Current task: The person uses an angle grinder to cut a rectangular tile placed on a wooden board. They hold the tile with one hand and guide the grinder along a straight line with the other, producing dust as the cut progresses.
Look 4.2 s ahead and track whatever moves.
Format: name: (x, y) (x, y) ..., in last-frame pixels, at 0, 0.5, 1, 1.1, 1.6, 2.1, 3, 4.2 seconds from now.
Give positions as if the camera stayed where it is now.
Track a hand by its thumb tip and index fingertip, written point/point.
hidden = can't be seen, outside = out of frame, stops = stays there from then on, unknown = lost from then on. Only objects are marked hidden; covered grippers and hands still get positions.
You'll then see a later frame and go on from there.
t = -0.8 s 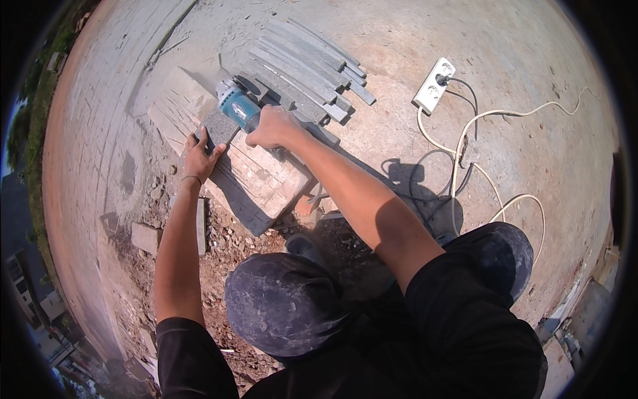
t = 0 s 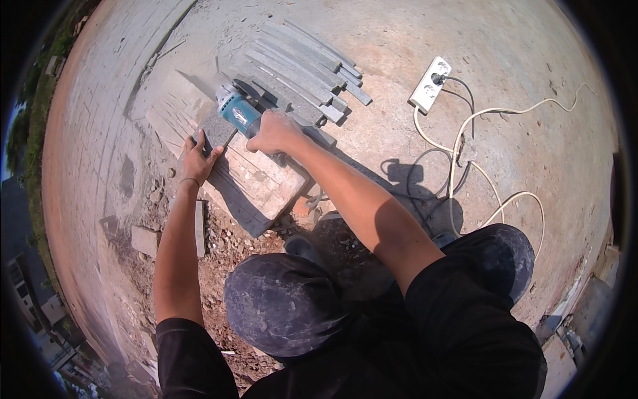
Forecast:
teal angle grinder: (240, 111) (242, 114) (244, 114) (244, 114) (243, 114) (228, 101) (257, 73) (337, 62)
left hand: (222, 148)/(199, 131) (221, 148)/(200, 130) (221, 148)/(199, 130) (221, 148)/(200, 130) (222, 148)/(201, 130) (222, 150)/(201, 131) (291, 152)/(265, 135) (208, 163)/(201, 170)
right hand: (255, 148)/(272, 125) (258, 151)/(274, 127) (259, 151)/(275, 127) (259, 152)/(275, 127) (258, 150)/(274, 128) (240, 138)/(256, 118) (266, 109)/(284, 91) (336, 97)/(358, 81)

